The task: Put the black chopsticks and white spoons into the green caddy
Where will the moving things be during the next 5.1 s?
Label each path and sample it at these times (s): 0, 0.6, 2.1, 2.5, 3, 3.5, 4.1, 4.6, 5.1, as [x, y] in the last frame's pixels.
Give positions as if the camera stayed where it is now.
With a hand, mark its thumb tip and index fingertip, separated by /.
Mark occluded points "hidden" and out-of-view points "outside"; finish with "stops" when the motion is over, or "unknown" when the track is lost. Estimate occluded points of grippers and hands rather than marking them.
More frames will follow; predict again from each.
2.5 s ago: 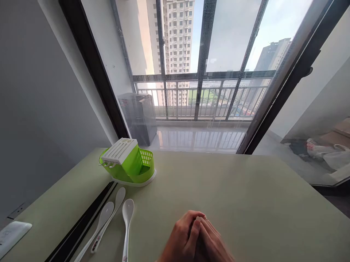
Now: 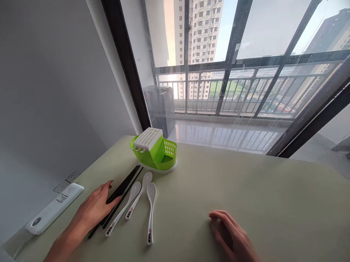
pair of black chopsticks: [114, 199] [115, 199] hidden [114, 198] [112, 199] [109, 193] [185, 223] [203, 218] [211, 223]
pair of black chopsticks: [122, 198] [122, 198] hidden [116, 199] [113, 199] [110, 194] [186, 224] [205, 219] [214, 225]
pair of black chopsticks: [117, 199] [118, 199] hidden [115, 199] [112, 199] [110, 194] [186, 223] [204, 218] [212, 224]
right hand: [215, 227]/[210, 219] [216, 228]/[211, 219] [216, 227]/[212, 220] [216, 226]/[212, 219] [216, 226]/[212, 219] [217, 227]/[212, 219] [217, 226]/[212, 215] [219, 223]/[210, 205] [217, 222]/[206, 213]

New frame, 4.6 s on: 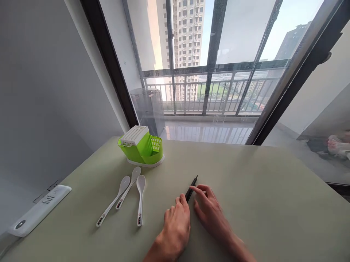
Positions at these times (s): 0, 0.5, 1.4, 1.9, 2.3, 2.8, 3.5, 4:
pair of black chopsticks: [185, 200] [192, 204] [185, 229] stops
pair of black chopsticks: [186, 200] [193, 204] [195, 232] stops
pair of black chopsticks: [185, 200] [192, 204] [188, 231] stops
bunch of white spoons: [128, 195] [128, 195] [128, 195] [128, 195] [128, 193] [128, 191] [129, 188] [133, 186]
right hand: [198, 202]/[190, 188] [196, 202]/[188, 196] [205, 196]/[200, 188] [214, 205]/[209, 197] stops

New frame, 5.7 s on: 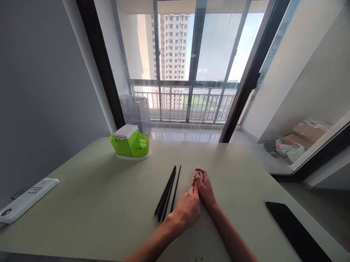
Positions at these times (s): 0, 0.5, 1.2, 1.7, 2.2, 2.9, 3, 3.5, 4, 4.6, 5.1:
green utensil caddy: [130, 143] [130, 143] [130, 143] [133, 144] [162, 146] [186, 152] stops
pair of black chopsticks: [165, 193] [165, 193] [165, 193] [165, 193] [165, 193] [165, 193] [165, 193] [165, 193] [164, 195] [163, 192] [154, 190]
bunch of white spoons: [197, 183] [195, 189] [191, 204] stops
left hand: [198, 201]/[199, 185] [198, 222]/[198, 199] [176, 190]/[179, 174] [130, 137]/[128, 132] [166, 140]/[166, 135] [188, 148]/[193, 142] [188, 148]/[193, 143] [168, 179]/[165, 179] [169, 189]/[164, 191] [163, 189]/[162, 191] [154, 190]/[154, 193]
right hand: [195, 174]/[195, 171] [192, 177]/[191, 174] [192, 181]/[189, 176] [190, 180]/[187, 177] [193, 178]/[191, 175] [195, 177]/[194, 174] [196, 177]/[194, 174] [197, 177]/[196, 174] stops

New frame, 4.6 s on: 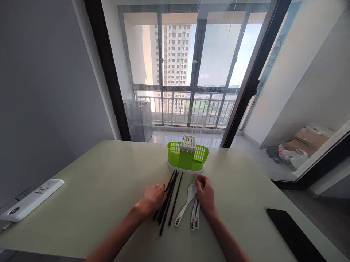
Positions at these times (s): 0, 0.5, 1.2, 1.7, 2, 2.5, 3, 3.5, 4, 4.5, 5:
pair of black chopsticks: [165, 194] [156, 193] [162, 176] [161, 176] [160, 175] [165, 139] [175, 138] [180, 142] stops
left hand: [165, 192]/[164, 194] [156, 193]/[156, 196] [163, 182]/[162, 180] [165, 188]/[166, 186] [165, 189]/[167, 188] [152, 173]/[157, 176] [142, 173]/[144, 178] stops
right hand: [198, 181]/[197, 178] [199, 179]/[198, 179] [177, 175]/[174, 173] [160, 170]/[164, 177] [159, 165]/[163, 170] [177, 122]/[181, 127] [180, 123]/[184, 129] [180, 134]/[185, 136] [180, 137]/[185, 137] [177, 176]/[174, 176] [176, 200]/[171, 203]

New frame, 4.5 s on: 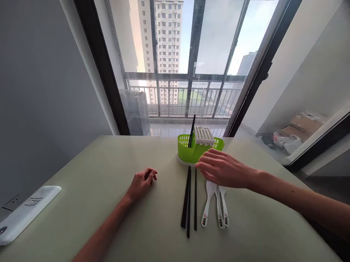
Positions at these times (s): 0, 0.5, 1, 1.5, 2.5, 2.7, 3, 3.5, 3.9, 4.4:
pair of black chopsticks: [192, 202] [192, 202] [191, 201] [192, 197] [193, 176] [184, 169] [176, 169] [178, 169] [173, 133] [183, 126]
left hand: [156, 171]/[157, 175] [156, 172]/[157, 177] [158, 173]/[158, 179] [169, 170]/[169, 176] [175, 185]/[177, 189] [172, 179]/[175, 181] [170, 178]/[175, 178] [175, 183]/[176, 186] [173, 186]/[175, 172] [169, 179]/[172, 177]
right hand: [202, 170]/[197, 171] [197, 197]/[192, 199] [191, 197]/[194, 199] [188, 196]/[193, 198] [184, 176]/[187, 180] [181, 157]/[188, 161] [170, 153]/[179, 158] [169, 158]/[174, 165] [176, 122]/[180, 131] [186, 112]/[190, 120]

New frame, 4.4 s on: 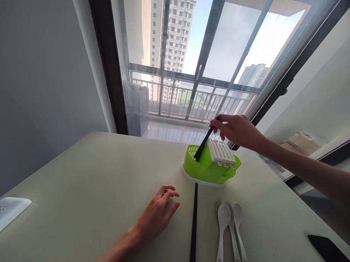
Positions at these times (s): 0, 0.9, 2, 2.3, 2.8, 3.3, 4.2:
pair of black chopsticks: [194, 222] [194, 222] [190, 204] [199, 198] [202, 194] [188, 199] [231, 121]
left hand: [177, 202]/[180, 198] [179, 201]/[183, 204] [189, 211]/[190, 222] [183, 201]/[184, 219] [180, 198]/[185, 206] [177, 196]/[183, 195] [175, 196]/[178, 199]
right hand: [211, 121]/[213, 131] [203, 181]/[200, 184] [192, 199]/[197, 208] [205, 190]/[206, 200] [204, 183]/[206, 187] [193, 192]/[190, 196] [239, 110]/[235, 120]

